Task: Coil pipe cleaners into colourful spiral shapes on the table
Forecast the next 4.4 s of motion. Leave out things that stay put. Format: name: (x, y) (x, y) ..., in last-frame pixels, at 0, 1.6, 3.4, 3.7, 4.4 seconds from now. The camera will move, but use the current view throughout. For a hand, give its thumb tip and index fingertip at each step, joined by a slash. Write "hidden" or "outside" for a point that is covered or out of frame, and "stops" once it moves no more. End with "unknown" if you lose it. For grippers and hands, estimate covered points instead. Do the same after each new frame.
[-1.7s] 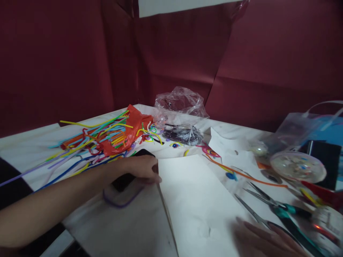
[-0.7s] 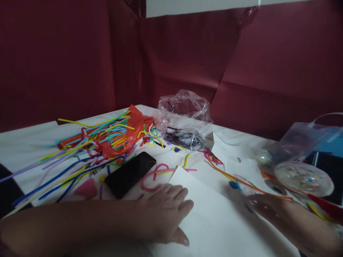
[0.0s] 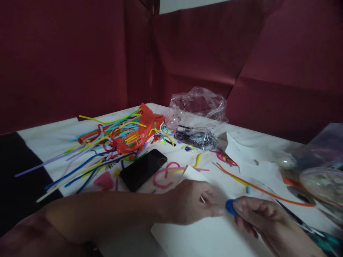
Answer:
blue pipe cleaner spiral: (232, 207) (216, 221) (215, 220) (213, 222) (214, 219)
short light purple pipe cleaner: (203, 170) (203, 170) (203, 170) (203, 170) (194, 167)
left hand: (223, 214)/(217, 205) (211, 220)/(210, 224) (195, 172)/(199, 171) (191, 170)/(197, 170) (189, 155)/(191, 153)
right hand: (232, 202)/(238, 226) (221, 217)/(219, 236) (222, 228)/(227, 231) (219, 228)/(213, 219) (217, 226)/(211, 208)

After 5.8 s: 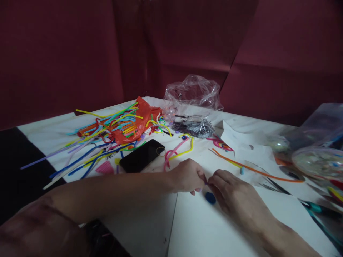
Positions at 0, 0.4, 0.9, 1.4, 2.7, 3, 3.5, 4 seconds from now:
short light purple pipe cleaner: (205, 181) (205, 184) (205, 185) (209, 195) (205, 193) stops
left hand: (200, 188)/(205, 187) (205, 189)/(205, 182) (207, 190)/(204, 184) (202, 195)/(203, 188) (208, 202)/(205, 196) (209, 202)/(204, 190) (205, 198)/(204, 193) (204, 196)/(203, 192)
right hand: (217, 184)/(210, 188) (216, 186)/(207, 187) (216, 185)/(209, 187) (215, 190)/(208, 192) (216, 200)/(211, 198) (216, 200)/(211, 198) stops

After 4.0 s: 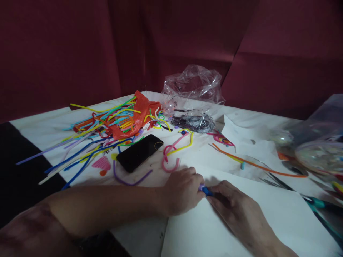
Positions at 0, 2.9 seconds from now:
blue pipe cleaner spiral: (207, 191) (203, 182)
left hand: (202, 192)/(201, 187) (200, 193)/(194, 185)
right hand: (213, 195)/(206, 195) (270, 201)/(258, 194)

